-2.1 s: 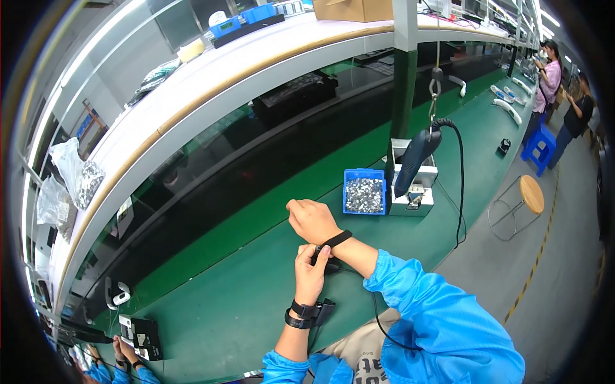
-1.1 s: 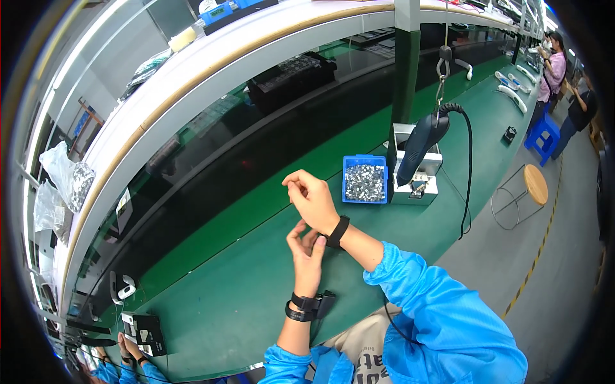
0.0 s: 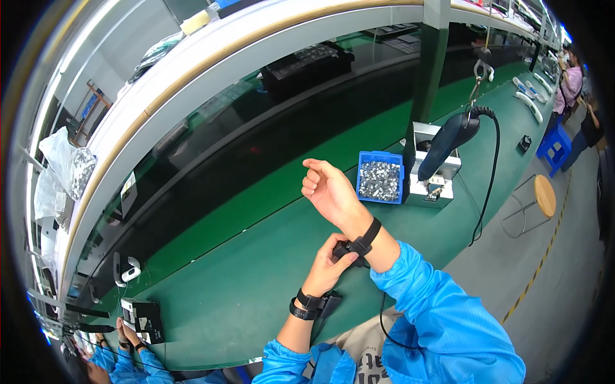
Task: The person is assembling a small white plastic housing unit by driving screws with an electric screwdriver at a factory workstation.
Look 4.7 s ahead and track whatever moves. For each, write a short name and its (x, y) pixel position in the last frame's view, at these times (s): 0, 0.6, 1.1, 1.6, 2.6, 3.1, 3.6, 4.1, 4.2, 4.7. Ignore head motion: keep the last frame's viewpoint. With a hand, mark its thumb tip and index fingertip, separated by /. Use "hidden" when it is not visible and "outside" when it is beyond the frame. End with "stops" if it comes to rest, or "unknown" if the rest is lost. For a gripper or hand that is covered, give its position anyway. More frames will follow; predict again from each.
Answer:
left hand: (357, 254)/(352, 242) (361, 255)/(357, 245) (353, 258)/(356, 238) (365, 262)/(358, 246) (336, 239)/(344, 242) (305, 227)/(311, 230) (308, 228)/(315, 231) stops
right hand: (314, 162)/(305, 164) (304, 180)/(301, 181) (325, 169)/(319, 172) (329, 175)/(324, 176) (333, 177)/(325, 179) (326, 214)/(323, 219) (323, 218)/(320, 222) (335, 202)/(331, 200) (355, 185)/(352, 181) (372, 183)/(370, 180)

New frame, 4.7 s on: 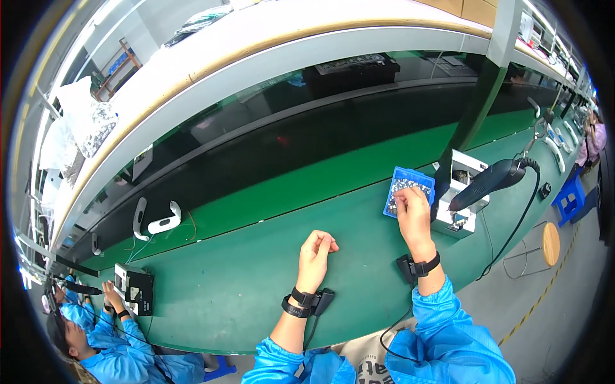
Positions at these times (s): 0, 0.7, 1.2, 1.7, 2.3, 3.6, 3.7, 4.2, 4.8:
small metal clip: hidden (336, 238) (342, 239) (340, 240) (342, 244) (349, 242) stops
left hand: (329, 236)/(334, 242) (332, 238)/(338, 241) (342, 241)/(346, 248) (340, 241)/(341, 247) (338, 239)/(341, 249) (345, 241)/(347, 245) stops
right hand: (401, 200)/(400, 197) (346, 235)/(343, 231) (347, 241)/(342, 236) (344, 245)/(338, 238) (347, 244)/(347, 240) (353, 241)/(354, 240) stops

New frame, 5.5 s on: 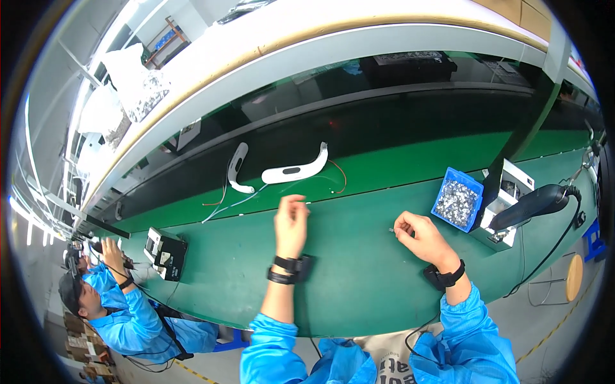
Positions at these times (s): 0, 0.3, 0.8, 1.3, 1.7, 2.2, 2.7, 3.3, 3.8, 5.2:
dark electric screwdriver: (529, 205) (529, 205) (529, 205) (529, 205) (529, 205) (529, 205) (529, 205) (539, 206) (535, 215) (517, 199)
curved white plastic housing with wires: (234, 169) (241, 167) (253, 173) (332, 192) (406, 228) (422, 233) (424, 231) (428, 224) (427, 217) (432, 220)
small metal clip: (391, 230) (391, 230) (391, 226) (401, 214) (416, 247) (415, 255) hidden hidden hidden hidden
left hand: (302, 204)/(302, 198) (239, 190)/(244, 179) (254, 184)/(250, 178) (315, 198)/(325, 198) (383, 224)/(388, 208) (408, 252)/(409, 224) (404, 244)/(407, 221) (396, 227)/(399, 210) (394, 220)/(399, 203) (419, 220)/(424, 203)
right hand: (398, 232)/(399, 230) (398, 232)/(400, 230) (398, 230)/(399, 227) (406, 216)/(405, 218) (423, 250)/(422, 249) (417, 258)/(424, 259) (486, 240)/(488, 242) (526, 204)/(529, 184) (556, 226)/(522, 204) (568, 218)/(476, 190)

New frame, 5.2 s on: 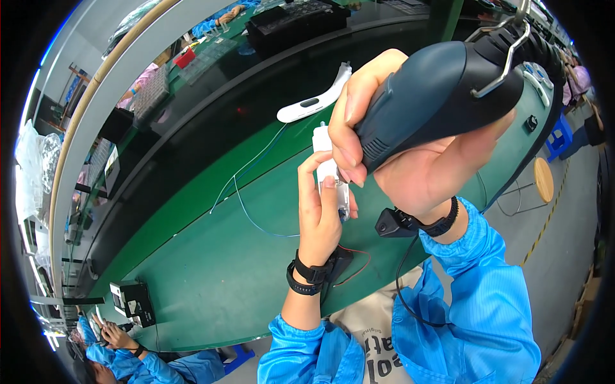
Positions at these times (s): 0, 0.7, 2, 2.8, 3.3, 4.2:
dark electric screwdriver: (428, 104) (419, 118) (484, 125) (501, 184) (484, 185) (460, 192)
curved white plastic housing with wires: (331, 173) (330, 173) (315, 173) (355, 172) stops
left hand: (329, 176)/(330, 155) (327, 174)/(331, 154) (307, 178)/(308, 155) (364, 196)/(355, 165) stops
right hand: (523, 110)/(353, 113) (511, 133)/(342, 132) (516, 133)/(464, 121) (573, 209)/(503, 170) (555, 199)/(472, 172) (539, 224)/(459, 178)

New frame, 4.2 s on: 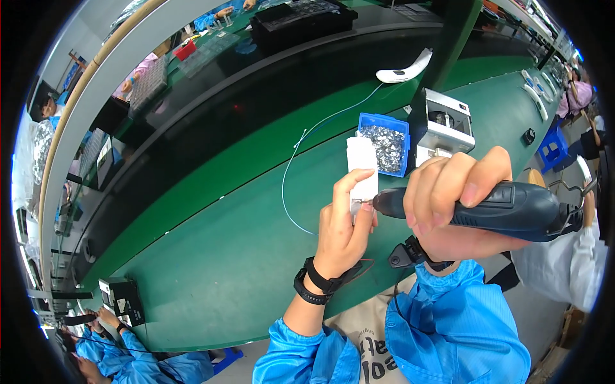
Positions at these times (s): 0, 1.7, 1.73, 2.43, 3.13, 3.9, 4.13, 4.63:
dark electric screwdriver: (480, 208) (462, 203) (462, 203) (464, 201) (456, 199) (447, 187) (443, 188) (471, 192)
curved white plastic housing with wires: (363, 177) (343, 171) (343, 171) (342, 168) (335, 165) (332, 170) (328, 174) (440, 146)
left hand: (366, 204)/(363, 170) (353, 205)/(359, 166) (353, 205)/(359, 166) (353, 203)/(358, 165) (351, 202)/(354, 164) (354, 202)/(356, 162) (354, 202)/(354, 163) (346, 206)/(345, 179)
right hand: (545, 241)/(476, 194) (546, 237)/(484, 191) (546, 237)/(484, 191) (546, 238)/(488, 186) (538, 233)/(485, 189) (550, 220)/(437, 159) (542, 239)/(420, 181) (518, 249)/(391, 199)

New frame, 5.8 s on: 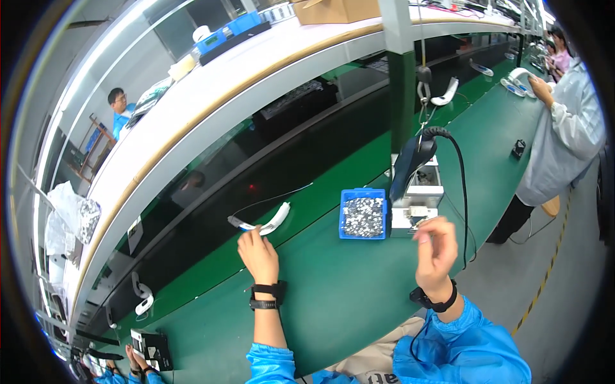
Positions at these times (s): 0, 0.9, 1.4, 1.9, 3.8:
curved white plastic housing with wires: (266, 226) (242, 232) stops
left hand: (265, 240)/(260, 228) (270, 274)/(260, 265) (304, 273)/(306, 274) (310, 277)/(313, 277) (306, 275)/(308, 277)
right hand: (418, 232)/(418, 227) (358, 218)/(360, 221) (306, 269)/(306, 272) (311, 270)/(313, 273) (314, 273)/(315, 272)

